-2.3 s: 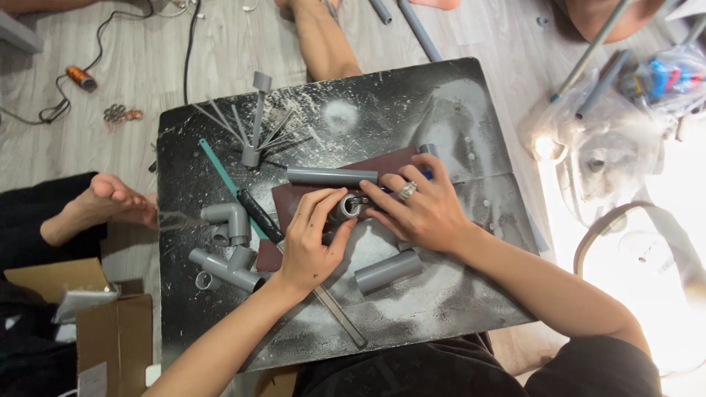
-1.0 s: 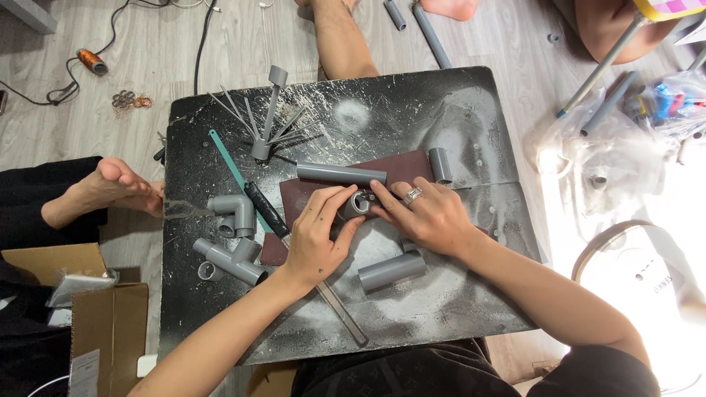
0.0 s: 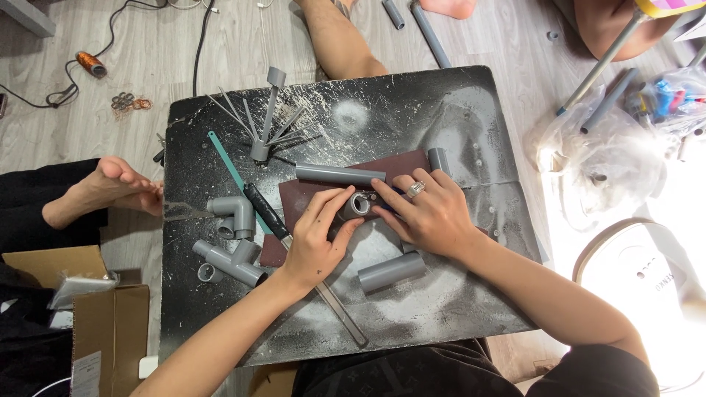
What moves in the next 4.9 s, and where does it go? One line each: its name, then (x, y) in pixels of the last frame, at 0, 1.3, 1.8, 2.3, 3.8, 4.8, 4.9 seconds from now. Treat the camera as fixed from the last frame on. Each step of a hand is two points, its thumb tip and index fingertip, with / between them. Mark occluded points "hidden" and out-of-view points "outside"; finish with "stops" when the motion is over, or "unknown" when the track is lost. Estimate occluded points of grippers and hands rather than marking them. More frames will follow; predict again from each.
left hand: (362, 215)/(356, 185) (363, 217)/(360, 187) (366, 216)/(363, 186) (366, 215)/(363, 186) (364, 217)/(363, 187) (371, 220)/(370, 191) (372, 219)/(371, 190)

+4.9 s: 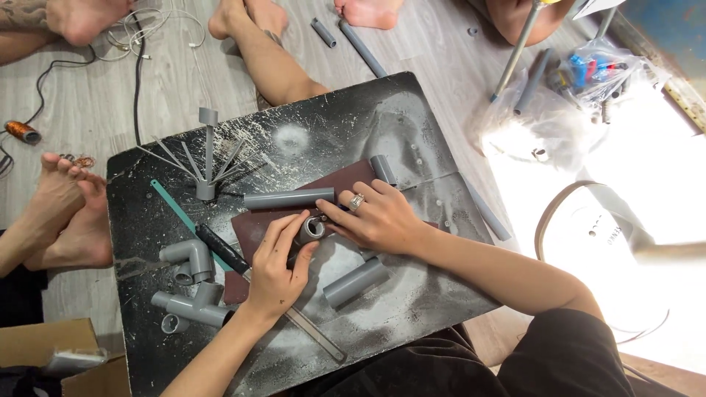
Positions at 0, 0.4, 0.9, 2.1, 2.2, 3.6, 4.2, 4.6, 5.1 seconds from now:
left hand: (317, 238)/(310, 211) (316, 236)/(309, 210) (315, 237)/(309, 211) (307, 242)/(301, 213) (307, 241)/(300, 212) (304, 242)/(301, 211) stops

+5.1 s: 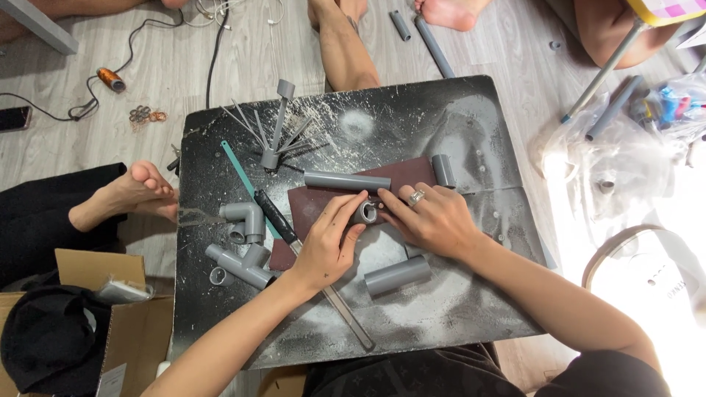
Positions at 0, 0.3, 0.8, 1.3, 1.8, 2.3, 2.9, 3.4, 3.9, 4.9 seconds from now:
left hand: (361, 221)/(366, 190) (364, 222)/(368, 193) (369, 228)/(368, 193) stops

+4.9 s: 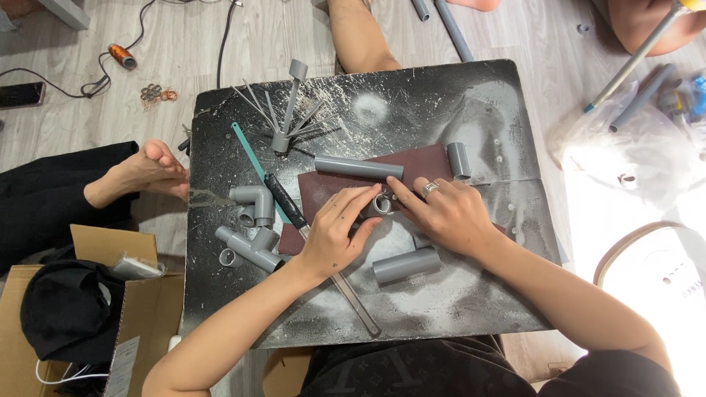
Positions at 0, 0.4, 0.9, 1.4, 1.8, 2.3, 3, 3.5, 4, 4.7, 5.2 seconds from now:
left hand: (382, 215)/(382, 186) (381, 214)/(378, 182) (381, 215)/(381, 184) (381, 214)/(381, 185) (377, 213)/(379, 182) (378, 214)/(380, 183) (373, 219)/(375, 188) (371, 228)/(371, 195) (375, 213)/(377, 183) stops

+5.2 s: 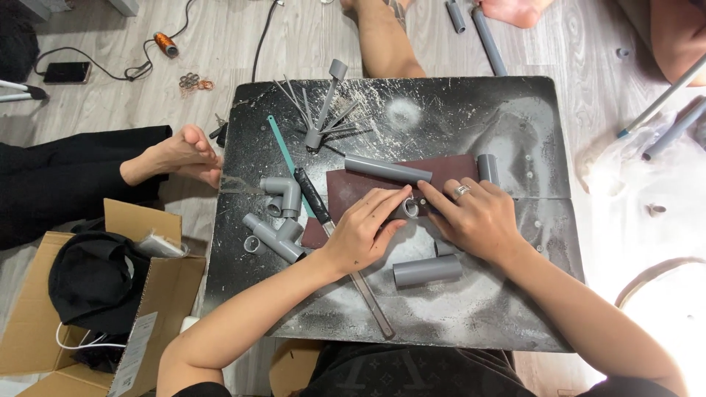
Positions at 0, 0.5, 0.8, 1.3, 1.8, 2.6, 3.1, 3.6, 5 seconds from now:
short gray PVC pipe fitting: (406, 208) (408, 208) (406, 210) (399, 214) (391, 202) (399, 198) (387, 191) (387, 196) (396, 200)
blue-handled cutting pliers: (426, 204) (423, 203) (422, 205) (426, 207) (426, 207) (428, 199) (442, 203) (439, 204) (422, 197)
left hand: (405, 215)/(413, 184) (405, 216)/(413, 183) (399, 217)/(408, 185) (391, 228)/(399, 192) (387, 217)/(392, 184) (401, 206)/(403, 178) (385, 198)/(394, 170) (395, 202)/(387, 168) (398, 207)/(399, 179)
right hand: (433, 202)/(419, 180) (431, 203)/(418, 179) (432, 203)/(419, 185) (433, 196)/(426, 181) (438, 207)/(427, 183) (429, 197)/(425, 193) (428, 200)/(433, 178) (437, 205)/(429, 189) (432, 199)/(426, 191)

